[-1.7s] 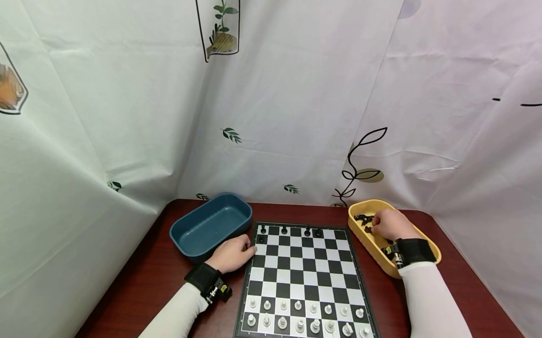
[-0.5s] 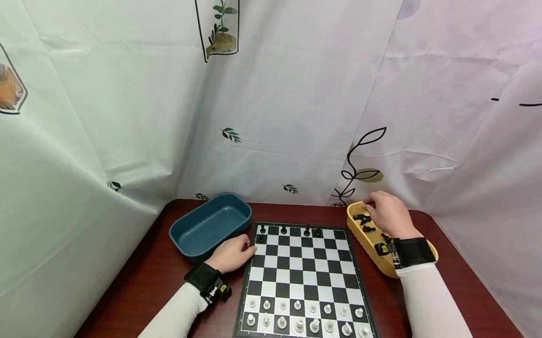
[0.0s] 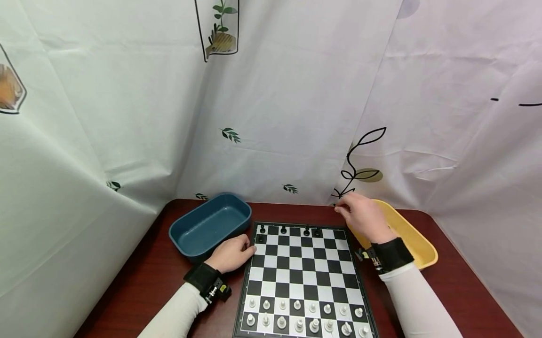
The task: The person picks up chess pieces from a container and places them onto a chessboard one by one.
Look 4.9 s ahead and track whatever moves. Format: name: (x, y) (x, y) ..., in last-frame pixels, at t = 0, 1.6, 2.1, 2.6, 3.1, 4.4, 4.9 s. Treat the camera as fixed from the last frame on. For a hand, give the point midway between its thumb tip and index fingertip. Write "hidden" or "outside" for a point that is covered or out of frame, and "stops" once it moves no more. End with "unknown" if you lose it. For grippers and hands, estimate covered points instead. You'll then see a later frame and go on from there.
right hand: (340, 209) (279, 238) (273, 239) (272, 238) (272, 239) (286, 226) (317, 213)

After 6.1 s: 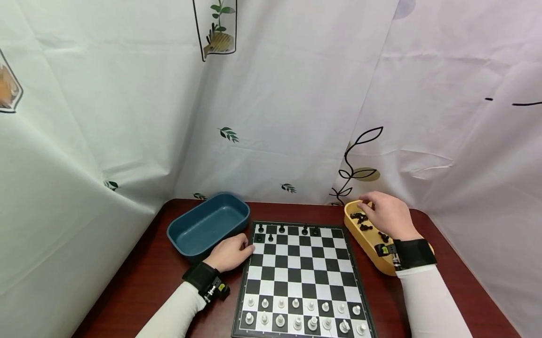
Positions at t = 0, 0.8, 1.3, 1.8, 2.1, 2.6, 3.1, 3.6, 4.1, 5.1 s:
black chess pawn: (382, 235) (382, 235) hidden hidden hidden hidden hidden hidden hidden (375, 220)
right hand: (364, 205) (370, 211) (371, 218) (372, 226) (371, 230) (373, 233) (380, 235) (383, 237) (378, 230) (376, 222)

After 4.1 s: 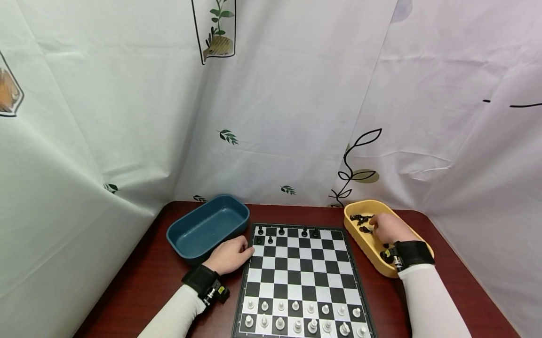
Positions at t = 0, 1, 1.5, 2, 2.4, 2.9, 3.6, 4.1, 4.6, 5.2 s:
black chess pawn: hidden (375, 222) hidden hidden hidden hidden hidden hidden (282, 239) (281, 241)
right hand: (378, 231) (375, 223) (374, 213) (365, 208) (351, 210) (322, 214) (293, 229) (286, 237) (283, 240) (280, 242)

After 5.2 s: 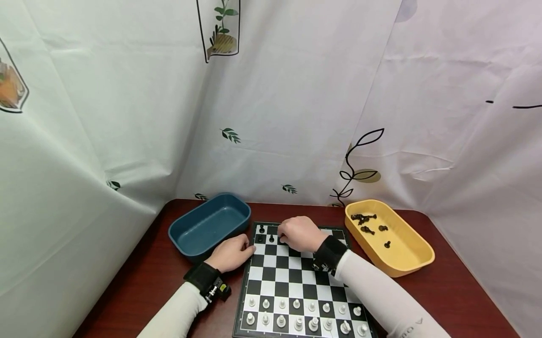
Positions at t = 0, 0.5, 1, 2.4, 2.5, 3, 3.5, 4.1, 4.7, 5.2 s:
right hand: (281, 241) (283, 240) (305, 226) (357, 207) (359, 207) (370, 210) (375, 219) (379, 230) (384, 237) (387, 237)

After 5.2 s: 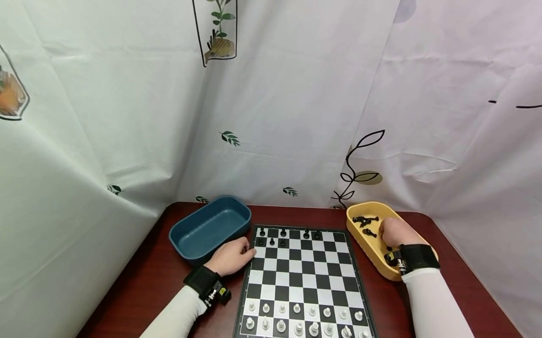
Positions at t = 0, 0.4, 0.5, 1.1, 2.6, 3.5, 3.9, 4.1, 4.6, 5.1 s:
black chess knight: hidden hidden hidden (382, 223) (365, 207) (325, 212) (304, 215) (297, 217) (281, 223) (276, 224)
right hand: (389, 239) (390, 240) (389, 239) (385, 228) (366, 210) (324, 216) (302, 220) (296, 222) (283, 228) (277, 231)

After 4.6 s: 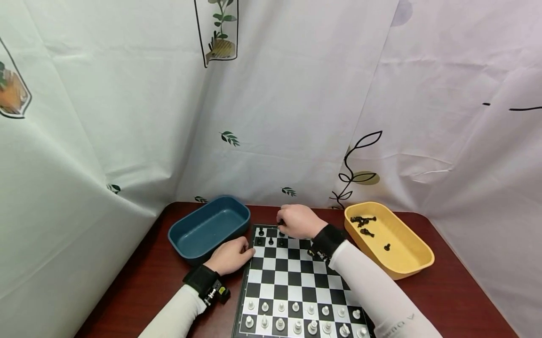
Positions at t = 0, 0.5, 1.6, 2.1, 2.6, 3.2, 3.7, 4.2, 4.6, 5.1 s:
black chess knight: (280, 223) (275, 224) (271, 228) stops
right hand: (282, 228) (276, 231) (274, 234) (272, 235) (271, 235) (269, 230) (281, 219) (305, 214) (329, 209) (355, 210)

